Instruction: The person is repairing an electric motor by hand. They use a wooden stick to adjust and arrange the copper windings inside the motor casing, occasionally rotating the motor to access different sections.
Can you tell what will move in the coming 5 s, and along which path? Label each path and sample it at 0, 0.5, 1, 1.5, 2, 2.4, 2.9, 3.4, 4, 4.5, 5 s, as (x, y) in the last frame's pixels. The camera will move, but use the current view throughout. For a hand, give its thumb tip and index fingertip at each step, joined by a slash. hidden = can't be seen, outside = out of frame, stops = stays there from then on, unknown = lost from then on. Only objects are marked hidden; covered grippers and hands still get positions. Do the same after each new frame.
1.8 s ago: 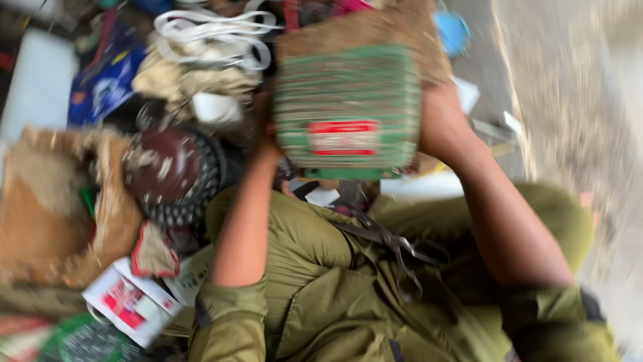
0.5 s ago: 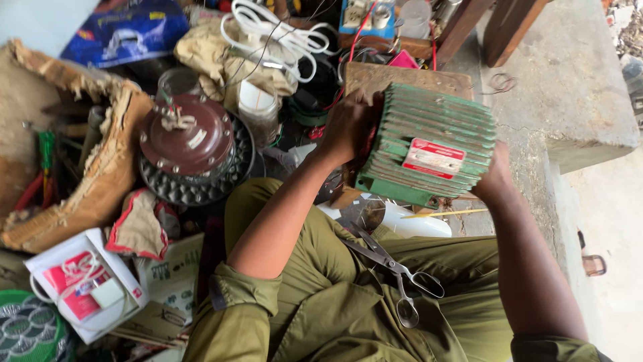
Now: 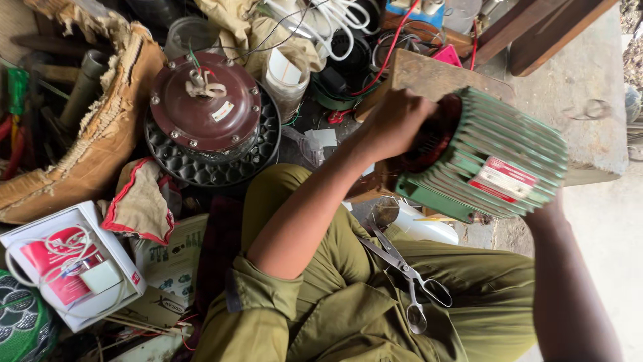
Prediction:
green ribbed electric motor: (480, 156) (484, 157) (485, 155) (489, 164) (489, 158) (495, 153) (491, 150) (495, 152) (495, 151) (486, 146) (483, 149)
left hand: (413, 118)/(426, 118) (434, 131)/(454, 108) (451, 139)/(460, 112) (461, 120)/(472, 112) (464, 112)/(474, 105) (454, 127)/(446, 141) (461, 135)/(448, 148) (462, 138)/(450, 150) (460, 138)/(440, 151) (458, 136)/(437, 149) (445, 120)/(428, 134)

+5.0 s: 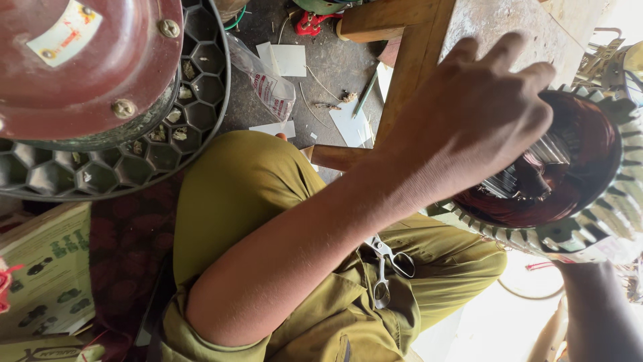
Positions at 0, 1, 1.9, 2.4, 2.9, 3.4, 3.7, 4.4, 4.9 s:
green ribbed electric motor: (558, 171) (546, 170) (556, 175) (575, 191) (529, 154) (494, 70) (623, 144) (554, 96) (525, 99)
thin wooden stick: hidden hidden hidden hidden hidden hidden hidden (375, 216) (593, 242)
left hand: (520, 110)/(487, 127) (493, 117)/(515, 108) (526, 124)/(505, 135) (521, 126)/(547, 98) (581, 184)/(583, 116) outside (570, 176)/(616, 124) (488, 127)/(550, 70) (507, 181)/(516, 128)

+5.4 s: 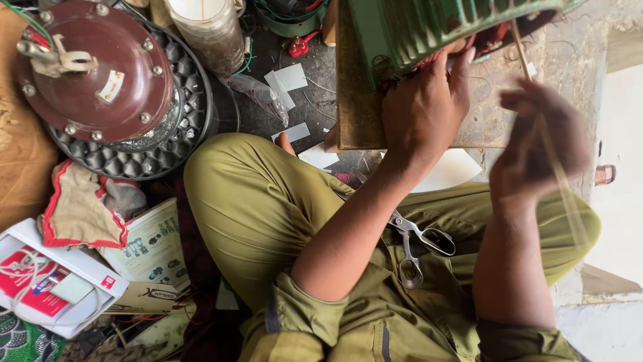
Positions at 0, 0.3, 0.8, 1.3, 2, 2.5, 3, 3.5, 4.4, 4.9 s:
green ribbed electric motor: (442, 25) (445, 25) (495, 26) (624, 15) stops
thin wooden stick: (548, 136) (515, 148) (514, 138) (520, 137) (512, 128) (518, 141) (516, 137) (507, 139) (496, 132) (502, 134)
left hand: (470, 53)/(457, 38) (468, 52)/(457, 44) (452, 53)/(446, 38) (448, 53)/(442, 37) (439, 51)/(430, 41) (471, 48)/(446, 28) (450, 35)/(442, 41) (455, 49)/(443, 25) (457, 41)/(443, 42) (457, 43)/(442, 49)
right hand: (532, 102)/(529, 89) (507, 115)/(510, 84) (501, 104)/(496, 81) (511, 104)/(506, 82) (504, 94)/(497, 77) (519, 102)/(519, 84) (509, 104)/(522, 76) (498, 106)/(502, 84) (493, 109)/(494, 86) (495, 111)/(501, 90)

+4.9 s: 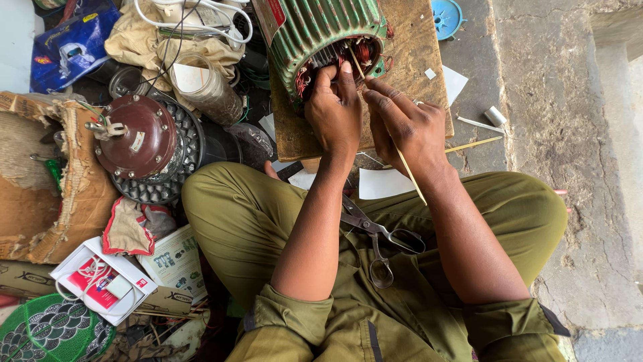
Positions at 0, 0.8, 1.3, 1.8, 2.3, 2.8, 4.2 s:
thin wooden stick: (388, 127) (400, 121) (390, 129) (377, 126) (374, 115) (374, 112) (393, 118)
left hand: (348, 68)/(346, 74) (347, 68)/(345, 73) (350, 68)/(346, 76) (347, 70)/(342, 61) (345, 71)/(342, 67) (349, 67)/(344, 72) (345, 66)/(345, 72)
right hand: (379, 110)/(368, 93) (382, 100)/(376, 90) (379, 106)/(371, 97) (374, 113)/(362, 95) (364, 97)/(352, 71) (370, 116)/(377, 120) (391, 117)/(387, 113)

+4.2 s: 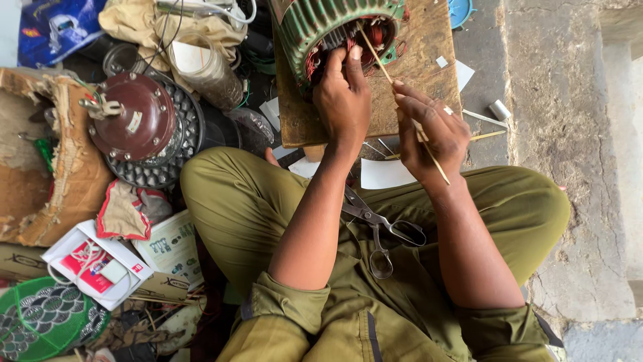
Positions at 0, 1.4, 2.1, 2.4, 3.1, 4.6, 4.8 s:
thin wooden stick: (404, 106) (402, 112) (424, 104) (421, 102) (407, 109) (397, 111) (390, 115)
right hand: (401, 105)/(397, 101) (378, 87)/(378, 76) (387, 72)/(383, 54) (384, 71)/(379, 55) (381, 74)/(374, 55) (378, 79)/(369, 67) (379, 87)/(368, 71)

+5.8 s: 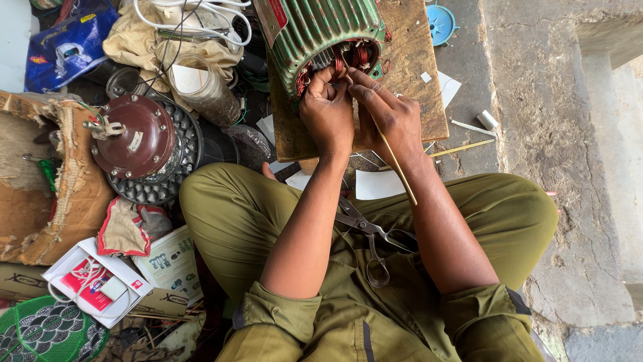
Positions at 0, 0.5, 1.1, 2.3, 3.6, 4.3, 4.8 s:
thin wooden stick: (381, 131) (376, 132) (390, 125) (390, 123) (374, 126) (365, 108) (362, 104)
right hand: (363, 103)/(353, 88) (364, 106)/(355, 89) (366, 95)/(361, 83) (365, 90)/(365, 74) (355, 90)/(361, 76) (363, 99)/(352, 76) (359, 106)/(354, 93)

